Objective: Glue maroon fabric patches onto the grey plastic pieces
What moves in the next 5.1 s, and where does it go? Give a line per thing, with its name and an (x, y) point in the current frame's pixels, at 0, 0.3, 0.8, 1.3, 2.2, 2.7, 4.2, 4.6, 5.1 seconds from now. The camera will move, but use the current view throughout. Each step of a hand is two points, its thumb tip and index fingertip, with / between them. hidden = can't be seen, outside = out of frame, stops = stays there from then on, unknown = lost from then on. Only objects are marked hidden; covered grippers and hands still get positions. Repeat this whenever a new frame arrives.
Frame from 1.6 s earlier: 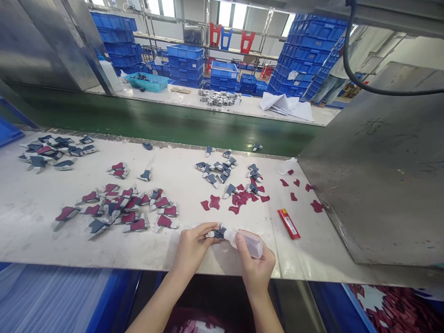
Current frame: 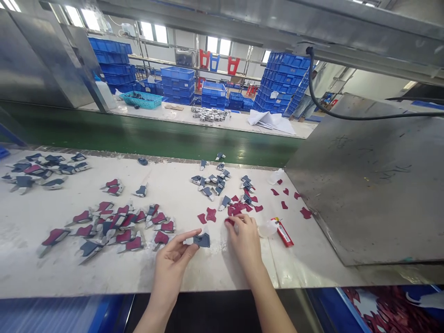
grey plastic piece: (200, 240) (198, 237) (207, 238) (213, 239) (218, 242) (219, 242) (245, 217) (244, 217) (240, 233)
grey plastic piece: (221, 157) (221, 157) (221, 157) (221, 157) (221, 157) (221, 157) (144, 154) (203, 161) (207, 163)
maroon fabric patch: (230, 221) (232, 218) (220, 237) (215, 241) (220, 247) (221, 247) (237, 227) (236, 230) (234, 234)
left hand: (198, 241)/(197, 231) (197, 238)/(194, 228) (207, 241)/(205, 230) (212, 246)/(210, 236) (219, 244)/(206, 221) (217, 246)/(209, 226) (162, 142)/(161, 138) (200, 158)/(202, 158) (231, 232)/(235, 223)
right hand: (230, 221)/(227, 219) (236, 217)/(230, 222) (223, 238)/(222, 225) (218, 241)/(219, 240) (228, 242)/(221, 236) (229, 244)/(222, 236) (248, 218)/(235, 216) (247, 214)/(237, 204) (240, 233)/(229, 222)

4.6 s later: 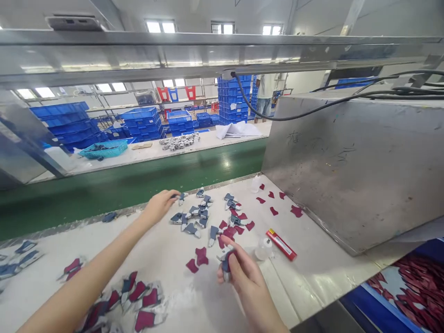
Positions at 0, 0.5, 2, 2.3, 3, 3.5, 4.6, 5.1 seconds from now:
translucent glue bottle: (263, 250) (263, 250) (263, 250) (263, 250) (276, 296) (256, 291) (260, 291) (250, 290)
grey plastic piece: (226, 262) (221, 284) (110, 316) (121, 303) stops
grey plastic piece: (213, 235) (213, 235) (213, 235) (213, 235) (219, 281) (217, 286) stops
maroon fabric patch: (225, 280) (223, 289) hidden hidden hidden hidden hidden hidden
left hand: (175, 196)/(178, 194) (216, 292)/(222, 271) (130, 294)/(128, 281) (173, 254)/(167, 244) (213, 276)/(216, 276) (212, 292)/(213, 285) (212, 294)/(213, 288) (212, 296)/(213, 288)
right hand: (232, 251)/(222, 239) (228, 286)/(215, 272) (237, 307)/(235, 285) (260, 282)/(260, 269) (256, 295)/(260, 273) (239, 291)/(242, 279) (245, 289)/(247, 280) (234, 291)/(237, 279)

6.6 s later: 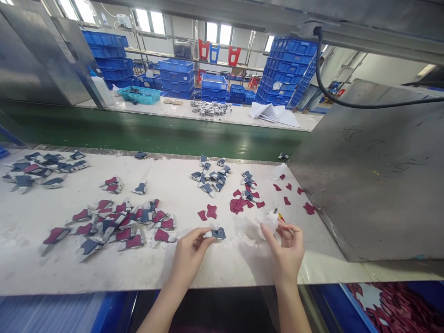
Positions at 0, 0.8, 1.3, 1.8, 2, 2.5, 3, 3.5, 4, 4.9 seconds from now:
grey plastic piece: (217, 234) (178, 235) (175, 232) (195, 233) (198, 235) (208, 238) (226, 255) (219, 257) (217, 250) (211, 252)
maroon fabric patch: (202, 215) (199, 215) (198, 218) (198, 236) (200, 237) (211, 244) hidden hidden hidden (210, 245)
left hand: (213, 236)/(213, 232) (175, 241)/(171, 235) (174, 239)/(169, 232) (196, 241)/(191, 229) (200, 245)/(194, 232) (207, 244)/(201, 230) (218, 267)/(221, 256) (216, 264)/(214, 249) (210, 258)/(208, 249) (203, 245)/(206, 241)
right hand: (264, 226)/(281, 227) (199, 216)/(198, 214) (202, 213)/(197, 212) (204, 231)/(204, 233) (206, 232)/(206, 233) (219, 239)/(223, 219) (234, 256)/(225, 248) (229, 261)/(220, 242) (219, 251)/(213, 242) (208, 256)/(208, 244)

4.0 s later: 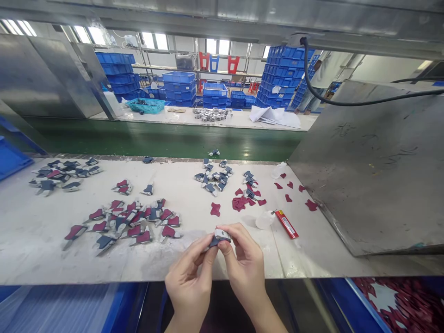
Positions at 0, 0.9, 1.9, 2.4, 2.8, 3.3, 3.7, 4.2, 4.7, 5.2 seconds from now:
translucent glue bottle: (265, 220) (265, 220) (265, 220) (265, 220) (265, 220) (265, 220) (260, 235) (248, 242) (248, 238) (253, 240)
grey plastic piece: (219, 239) (214, 241) (231, 216) (226, 217) (161, 234) (161, 236) stops
grey plastic piece: (214, 154) (214, 154) (181, 150) (187, 151) (206, 164) (215, 214) (218, 230) stops
maroon fabric patch: hidden (213, 235) (230, 211) (226, 212) (161, 232) (161, 235) stops
left hand: (213, 247)/(211, 238) (206, 234)/(209, 232) (185, 153)/(176, 144) (190, 154)/(188, 150) (209, 166)/(208, 167) (216, 204)/(216, 213) (218, 237)/(219, 231) stops
right hand: (221, 239)/(215, 231) (212, 245)/(210, 234) (229, 218)/(237, 215) (223, 221)/(225, 208) (166, 243)/(163, 237) (249, 231)/(251, 222) (246, 235)/(257, 221) (238, 236)/(241, 231) (239, 235)/(241, 229) (246, 235)/(247, 233)

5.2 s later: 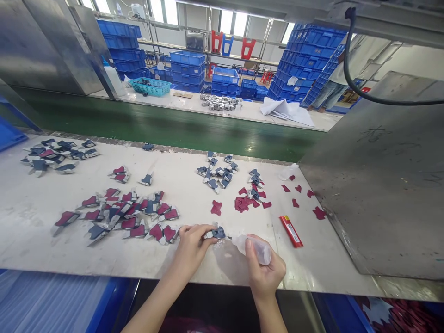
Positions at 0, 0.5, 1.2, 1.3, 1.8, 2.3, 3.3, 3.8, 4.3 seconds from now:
translucent glue bottle: (255, 248) (248, 246) (246, 247) (249, 247) (264, 233) (267, 234) (273, 237) stops
grey plastic piece: (217, 233) (217, 233) (217, 235) (218, 236) (217, 232) (193, 242) (174, 247) (192, 236) (199, 242)
maroon fabric patch: (216, 207) (216, 207) (216, 207) (216, 207) (216, 207) (216, 207) (214, 207) (201, 242) (200, 244)
left hand: (215, 237)/(218, 231) (212, 238)/(218, 232) (212, 237)/(218, 232) (214, 237)/(218, 232) (216, 237)/(218, 232) (190, 247)/(191, 241) (168, 251)/(173, 243) (189, 244)/(189, 226) (198, 251)/(197, 232)
right hand: (248, 242)/(249, 238) (240, 241)/(241, 235) (241, 242)/(239, 239) (244, 241)/(241, 239) (257, 231)/(268, 226) unknown

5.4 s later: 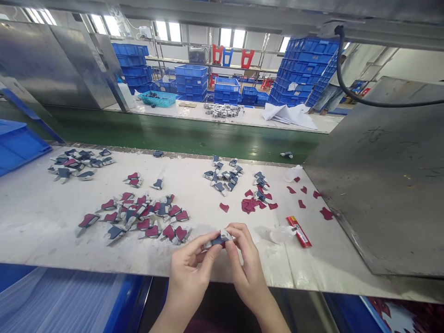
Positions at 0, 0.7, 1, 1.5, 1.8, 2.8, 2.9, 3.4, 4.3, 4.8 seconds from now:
grey plastic piece: (220, 240) (220, 231) (227, 241) (231, 249) (230, 250) (211, 222) (209, 225) (194, 221) (191, 225) (205, 229)
grey plastic piece: (287, 154) (287, 154) (287, 154) (287, 154) (287, 154) (287, 154) (287, 154) (222, 150) (214, 159) (222, 237)
maroon fabric patch: hidden (221, 230) (226, 238) (228, 244) (230, 245) (209, 225) (209, 227) (201, 227) (188, 227) hidden
left hand: (219, 246)/(220, 234) (219, 228)/(219, 223) (226, 237)/(230, 232) (229, 243)/(235, 241) (229, 244)/(236, 240) (211, 224)/(211, 212) (208, 222)/(206, 214) (193, 216)/(192, 206) (193, 225)/(193, 220) (204, 238)/(218, 233)
right hand: (230, 243)/(221, 235) (223, 231)/(222, 216) (227, 244)/(226, 234) (231, 251)/(227, 246) (230, 251)/(236, 236) (233, 201)/(238, 185) (233, 178)/(237, 169) (221, 152)/(225, 148) (212, 163)/(214, 158) (235, 220)/(231, 217)

